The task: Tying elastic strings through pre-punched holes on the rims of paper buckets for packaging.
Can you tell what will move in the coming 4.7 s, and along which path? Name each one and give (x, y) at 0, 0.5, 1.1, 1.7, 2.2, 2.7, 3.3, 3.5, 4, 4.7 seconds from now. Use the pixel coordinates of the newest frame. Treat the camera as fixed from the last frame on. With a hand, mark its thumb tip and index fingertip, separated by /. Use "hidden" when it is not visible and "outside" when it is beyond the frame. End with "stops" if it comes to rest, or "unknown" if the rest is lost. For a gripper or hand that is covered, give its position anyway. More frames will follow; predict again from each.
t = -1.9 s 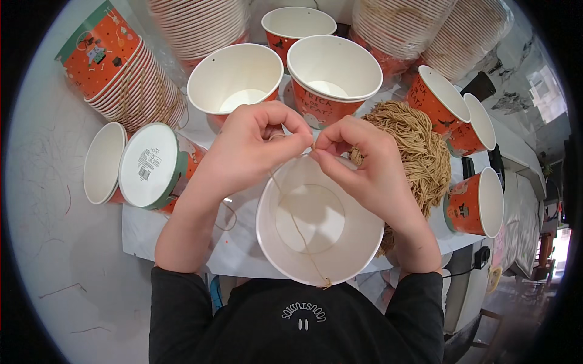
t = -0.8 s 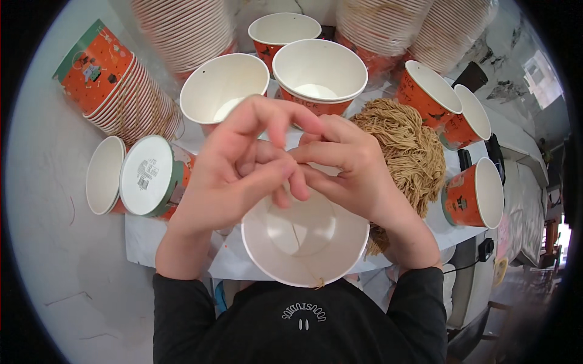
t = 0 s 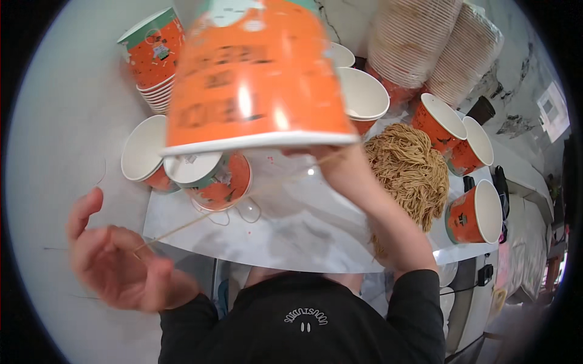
orange paper bucket: (260, 77) (200, 144) (175, 144) stops
orange paper bucket: (144, 148) (144, 148) (150, 144) (201, 143) (299, 181) (304, 207) (306, 208) (409, 167) (338, 177) (332, 157)
orange paper bucket: (159, 178) (159, 178) (161, 168) (261, 163) (261, 205) (264, 218) (261, 211) (257, 188) (250, 154) (230, 148)
left hand: (165, 249)/(106, 223) (176, 202)/(162, 184) (164, 178)/(149, 162) (181, 211)/(176, 208) (294, 237)/(249, 179) (296, 260)/(259, 191) (287, 260)/(278, 199) (271, 242)/(238, 172) (254, 200)/(206, 147) (277, 222)/(273, 189)
right hand: (295, 128)/(309, 78) (248, 147)/(245, 108) (254, 235)/(255, 172) (274, 178)/(270, 148) (307, 240)/(301, 231) (327, 278)/(328, 264) (318, 271)/(323, 260) (431, 245)/(442, 232) (348, 232)/(342, 221) (421, 169)/(419, 161)

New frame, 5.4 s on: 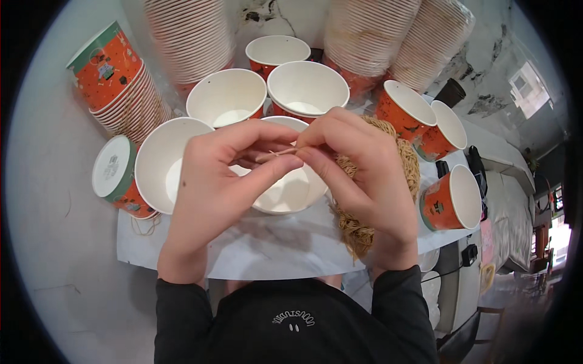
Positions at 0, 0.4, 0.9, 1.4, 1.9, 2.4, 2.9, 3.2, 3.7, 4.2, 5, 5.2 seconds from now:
orange paper bucket: (284, 180) (284, 180) (284, 180) (279, 157) (296, 162) (282, 192) (288, 191) (280, 185) (323, 221) (315, 224) (304, 243) (308, 244)
tan elastic string: (284, 152) (294, 156) (304, 160) (343, 206) (335, 190) (332, 195) (335, 188) (330, 180) (316, 161) (313, 147) (304, 174) (310, 171)
left hand: (294, 161)/(299, 135) (159, 174)/(152, 149) (292, 166)/(296, 159) (302, 210)/(320, 176) (316, 220)/(332, 181) (326, 198)/(330, 199) (316, 186)/(312, 180) (309, 188)/(314, 162) (316, 236)/(335, 194) (319, 167)/(315, 158) (304, 175)/(303, 178) (307, 175)/(306, 178)
right hand: (310, 158)/(309, 152) (192, 180)/(190, 167) (309, 169)/(307, 161) (349, 209)/(350, 202) (341, 198)/(344, 188) (338, 200)/(337, 189) (336, 189)/(334, 179) (337, 181)/(335, 172) (323, 155)/(320, 147) (318, 152)/(316, 143) (334, 175)/(323, 161) (321, 173)/(314, 157)

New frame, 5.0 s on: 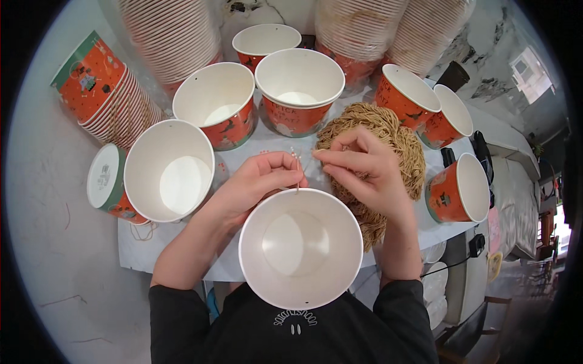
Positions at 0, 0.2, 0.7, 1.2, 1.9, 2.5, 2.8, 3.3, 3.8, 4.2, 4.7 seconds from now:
orange paper bucket: (301, 248) (304, 249) (301, 248) (303, 246) (313, 241) (310, 242) (309, 247) (309, 254) (309, 247) stops
tan elastic string: (299, 171) (305, 168) (306, 171) (310, 166) (323, 171) (302, 175) (317, 188) (322, 186) (325, 175) stops
left hand: (299, 173)/(298, 175) (302, 173)/(302, 176) (298, 177)/(303, 176) (315, 172)/(317, 133) (318, 174)/(331, 153) (310, 183)/(308, 177) (313, 178)/(315, 179) (312, 174)/(316, 183) (317, 175)/(321, 175) (316, 170)/(322, 172) (319, 173)/(324, 172)
right hand: (332, 171)/(319, 157) (318, 170)/(309, 153) (316, 168)/(314, 160) (320, 173)/(315, 162) (334, 168)/(331, 154) (323, 176)/(327, 171) (324, 185)/(329, 179) (320, 191)/(330, 180) (332, 182)/(334, 170) (332, 178)/(335, 167) (330, 177)/(338, 169)

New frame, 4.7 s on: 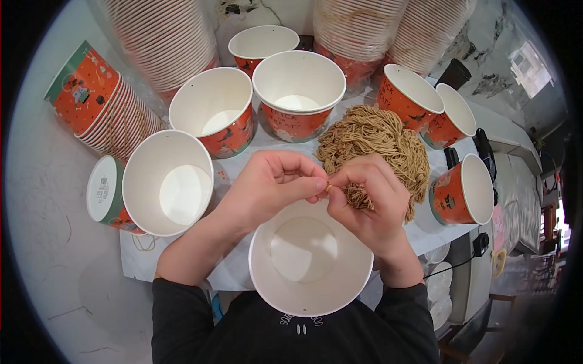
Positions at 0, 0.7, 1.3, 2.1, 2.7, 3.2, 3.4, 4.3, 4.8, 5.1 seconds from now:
orange paper bucket: (311, 257) (310, 254) (309, 254) (310, 254) (312, 255) (310, 257) (310, 258) (305, 259) (310, 259) (312, 272)
tan elastic string: (328, 186) (326, 186) (330, 191) (322, 184) (333, 175) (328, 182) (331, 182) (328, 176) (352, 173) (360, 177)
left hand: (321, 183)/(326, 181) (314, 180)/(319, 175) (323, 190)/(323, 177) (318, 172)/(316, 162) (326, 185)/(315, 144) (325, 187)/(325, 180) (324, 189)/(324, 182) (315, 186)/(315, 180) (324, 195)/(318, 189) (324, 215)/(319, 211)
right hand: (333, 187)/(341, 179) (336, 198)/(340, 190) (340, 198)/(341, 188) (337, 206)/(337, 196) (344, 171)/(339, 162) (338, 185)/(341, 173) (339, 180)/(343, 177) (342, 177)/(343, 173) (381, 154)/(382, 152) (397, 137)/(398, 135)

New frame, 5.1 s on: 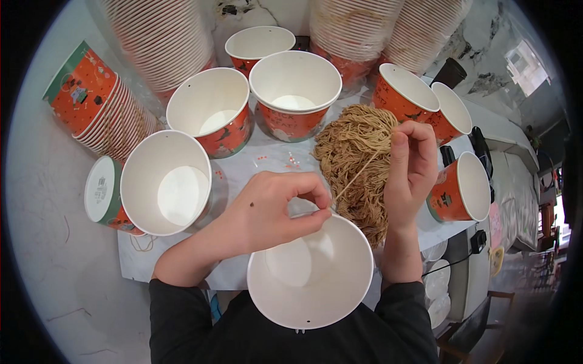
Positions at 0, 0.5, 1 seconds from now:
orange paper bucket: (311, 269) (311, 279) (307, 231)
tan elastic string: (357, 175) (381, 189) hidden
left hand: (322, 213)/(317, 208) (332, 233)/(332, 225) (299, 180)/(295, 171)
right hand: (393, 134)/(395, 133) (426, 145)/(430, 142) (368, 218)/(376, 208)

